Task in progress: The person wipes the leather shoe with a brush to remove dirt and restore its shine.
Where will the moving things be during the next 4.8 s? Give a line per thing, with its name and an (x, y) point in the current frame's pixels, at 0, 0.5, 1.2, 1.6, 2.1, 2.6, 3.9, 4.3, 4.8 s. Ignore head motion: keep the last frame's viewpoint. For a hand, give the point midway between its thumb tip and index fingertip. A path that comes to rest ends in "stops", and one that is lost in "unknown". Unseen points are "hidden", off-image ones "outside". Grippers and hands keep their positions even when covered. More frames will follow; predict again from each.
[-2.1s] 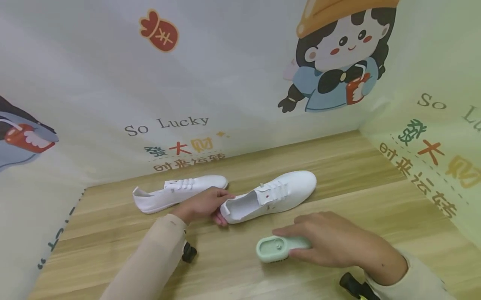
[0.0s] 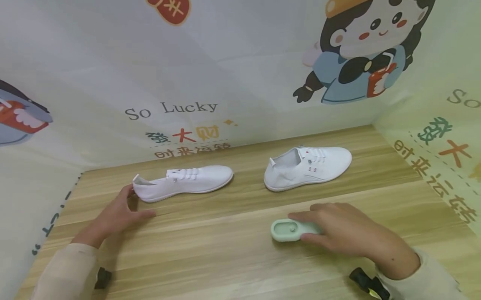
white leather shoe: (183, 183) (184, 183) (191, 205) (224, 224) (247, 232) (260, 216) (249, 219) (252, 211) (258, 211)
pale green shoe brush: (298, 230) (298, 229) (297, 230) (288, 249) (280, 248) (266, 240) (278, 221) (267, 227) (257, 229)
left hand: (147, 193) (156, 189) (161, 210) (186, 228) (217, 238) (225, 238) (228, 231) stops
right hand: (285, 222) (285, 221) (284, 222) (274, 240) (267, 239) (255, 232) (266, 214) (256, 219) (247, 222)

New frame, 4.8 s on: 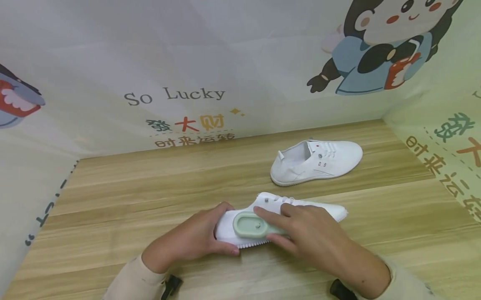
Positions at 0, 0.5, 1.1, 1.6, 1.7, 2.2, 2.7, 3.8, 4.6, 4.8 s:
white leather shoe: (268, 208) (262, 205) (263, 218) (269, 219) (269, 219) (260, 222) (267, 207) (268, 218) (263, 211) (263, 211)
pale green shoe brush: (265, 226) (277, 223) (300, 219) (324, 213) (323, 211) (296, 221) (265, 228) (321, 211) (327, 197) (316, 204)
left hand: (233, 228) (233, 227) (233, 226) (233, 227) (232, 227) (233, 227) (233, 228) (233, 225) (222, 217) (223, 218)
right hand: (254, 218) (265, 214) (287, 210) (306, 204) (306, 203) (282, 213) (254, 218) (305, 203) (312, 191) (301, 197)

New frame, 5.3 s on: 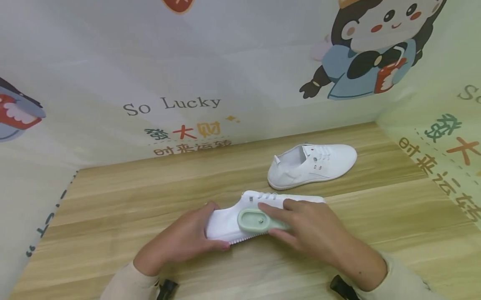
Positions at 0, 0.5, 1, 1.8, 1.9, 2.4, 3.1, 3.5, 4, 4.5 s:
white leather shoe: (258, 205) (258, 203) (255, 218) (260, 216) (261, 216) (271, 223) (271, 230) stops
pale green shoe brush: (268, 223) (252, 223) (294, 216) (329, 200) (326, 197) (323, 198) (326, 208) (329, 212) (326, 214) (318, 218)
right hand: (257, 214) (243, 215) (279, 208) (313, 193) (311, 190) (309, 189) (311, 202) (314, 207) (310, 208) (303, 210)

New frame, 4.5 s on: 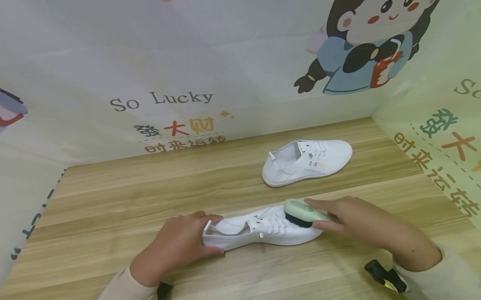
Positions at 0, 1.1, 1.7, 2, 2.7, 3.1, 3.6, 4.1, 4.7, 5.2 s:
white leather shoe: (265, 227) (265, 228) (266, 222) (263, 210) (271, 223) (272, 226) (269, 232) (264, 236) (266, 243) (266, 237)
pale green shoe brush: (313, 216) (311, 214) (319, 200) (318, 189) (315, 191) (314, 195) (311, 211) (287, 216) (251, 228) (291, 220)
left hand: (219, 229) (219, 230) (219, 221) (211, 209) (217, 210) (219, 208) (221, 212) stops
right hand: (298, 207) (298, 206) (305, 193) (305, 184) (302, 184) (301, 188) (297, 207) (275, 213) (245, 222) (279, 215)

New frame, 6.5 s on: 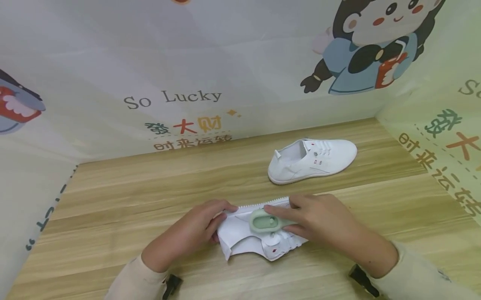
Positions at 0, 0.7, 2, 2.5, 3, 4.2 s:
white leather shoe: (268, 238) (269, 237) (268, 239) (262, 226) (219, 210) (209, 183)
pale green shoe brush: (278, 221) (273, 222) (276, 223) (301, 218) (344, 209) (343, 207)
left hand: (227, 210) (227, 209) (226, 210) (221, 209) (178, 197) (170, 174)
right hand: (267, 215) (262, 215) (265, 218) (291, 214) (331, 208) (327, 199)

